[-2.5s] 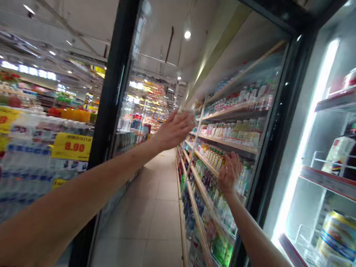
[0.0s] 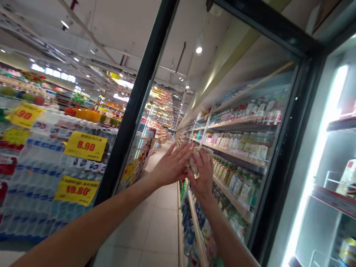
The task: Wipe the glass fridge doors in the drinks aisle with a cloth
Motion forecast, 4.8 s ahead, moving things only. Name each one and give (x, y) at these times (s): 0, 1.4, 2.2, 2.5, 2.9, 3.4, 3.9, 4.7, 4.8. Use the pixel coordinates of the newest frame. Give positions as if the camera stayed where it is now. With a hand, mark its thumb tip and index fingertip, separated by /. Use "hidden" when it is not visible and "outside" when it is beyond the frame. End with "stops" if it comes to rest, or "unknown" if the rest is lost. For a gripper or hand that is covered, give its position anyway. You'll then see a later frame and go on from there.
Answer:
crumpled white cloth: (194, 162) (242, 185) (210, 194) (230, 202) (242, 203) (242, 201) (233, 193) (245, 195) (234, 193)
black-framed glass fridge door: (198, 178) (190, 175) (185, 176) stops
left hand: (192, 172)/(196, 150) (180, 177)/(187, 162) (177, 184)/(185, 171) (177, 195)/(184, 181) stops
right hand: (189, 166)/(194, 152) (231, 189)/(234, 178) (202, 204)/(200, 192) (222, 207)/(230, 195) (232, 205)/(242, 196) (233, 205)/(242, 195) (224, 198)/(234, 188) (236, 199)/(249, 190) (227, 198)/(239, 188)

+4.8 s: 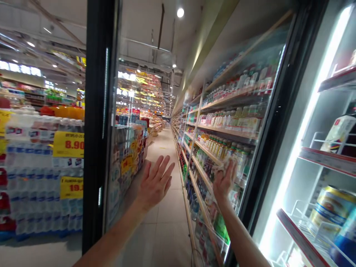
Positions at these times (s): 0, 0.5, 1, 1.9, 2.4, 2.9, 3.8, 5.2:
crumpled white cloth: (228, 167) (212, 167) (208, 163) (220, 142) (197, 149) (194, 145) (170, 159) (197, 178)
left hand: (170, 176)/(176, 163) (170, 176)/(175, 163) (170, 176)/(176, 163) (169, 176)/(175, 163) (170, 176)/(175, 163) (168, 178)/(174, 166) (144, 169)/(144, 153) (149, 185)/(149, 171)
right hand: (221, 172)/(232, 162) (210, 175)/(213, 162) (204, 171)/(205, 158) (215, 151)/(216, 138) (198, 157)/(193, 146) (194, 153)/(187, 143) (170, 165)/(161, 158) (190, 185)/(187, 176)

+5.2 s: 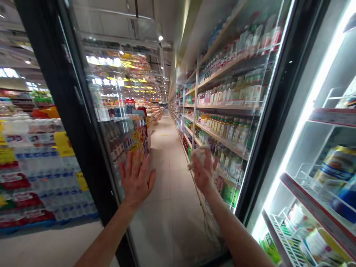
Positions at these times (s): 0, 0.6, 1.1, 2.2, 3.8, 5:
crumpled white cloth: (200, 157) (202, 152) (165, 163) hidden hidden (140, 104)
black-framed glass fridge door: (179, 137) (178, 140) (177, 138) (188, 137) (189, 135) (186, 136)
left hand: (154, 169)/(150, 156) (152, 171)/(150, 157) (166, 170)/(172, 159) unknown
right hand: (194, 165)/(190, 157) (196, 160)/(197, 147) (193, 157)/(199, 142) (196, 148)/(191, 136) (201, 146)/(194, 137) (202, 146)/(195, 137)

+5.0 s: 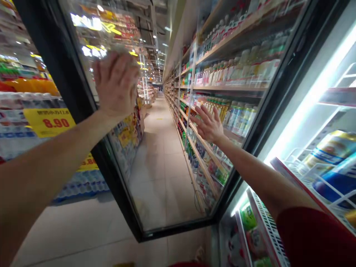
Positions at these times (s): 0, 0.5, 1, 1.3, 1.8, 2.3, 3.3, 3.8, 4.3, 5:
crumpled white cloth: (118, 67) (153, 90) (171, 117) (169, 101) (168, 108) (162, 65) (205, 99) (237, 71) (217, 8) outside
left hand: (141, 94)/(141, 75) (156, 104)/(159, 93) (168, 110)/(165, 107) (169, 115)/(182, 108) (167, 118)/(181, 114) (171, 95)/(179, 80) (203, 112)/(215, 107) (238, 85)/(247, 77) (227, 49)/(235, 31) (166, 29)/(175, 3)
right hand: (197, 128)/(190, 117) (197, 127)/(191, 116) (197, 128)/(191, 117) (198, 127)/(191, 116) (198, 128)/(191, 117) (198, 127)/(191, 117) (227, 111)/(234, 96) (233, 111)/(245, 96) stops

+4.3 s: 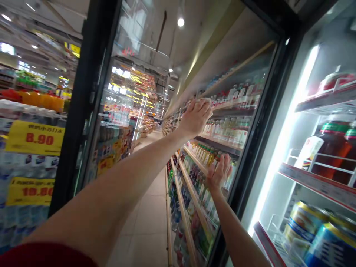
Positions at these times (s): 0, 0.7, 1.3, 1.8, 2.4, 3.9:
crumpled white cloth: (203, 106) (166, 96) (139, 150) (125, 144) (136, 171) (168, 158)
black-framed glass fridge door: (170, 163) (166, 167) (166, 171) (171, 170) (175, 169) (166, 172)
left hand: (208, 126)/(214, 118) (171, 112)/(179, 102) (135, 155)/(151, 150) (122, 162)/(138, 153) (131, 185)/(146, 180) (162, 174)/(176, 171)

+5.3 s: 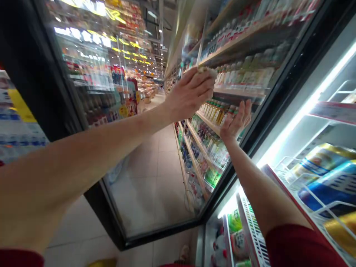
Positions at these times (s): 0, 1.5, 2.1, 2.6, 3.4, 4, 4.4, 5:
crumpled white cloth: (204, 77) (222, 103) (208, 108) (215, 112) (200, 126) (239, 120) (209, 138) (148, 154)
black-framed glass fridge door: (175, 116) (174, 114) (184, 118) (181, 117) (171, 117) (171, 111) (170, 116) (167, 118)
left hand: (202, 107)/(213, 98) (156, 134)/(149, 106) (153, 133)/(151, 107) (153, 125)/(148, 101) (154, 122)/(147, 102) (123, 137)/(118, 118) (120, 143)/(113, 124) (106, 144)/(103, 126)
right hand: (230, 116)/(242, 102) (212, 118)/(219, 101) (199, 124)/(197, 109) (205, 123)/(207, 110) (198, 135)/(196, 125) (225, 126)/(233, 115) (190, 146)/(198, 132) (143, 165)/(134, 154)

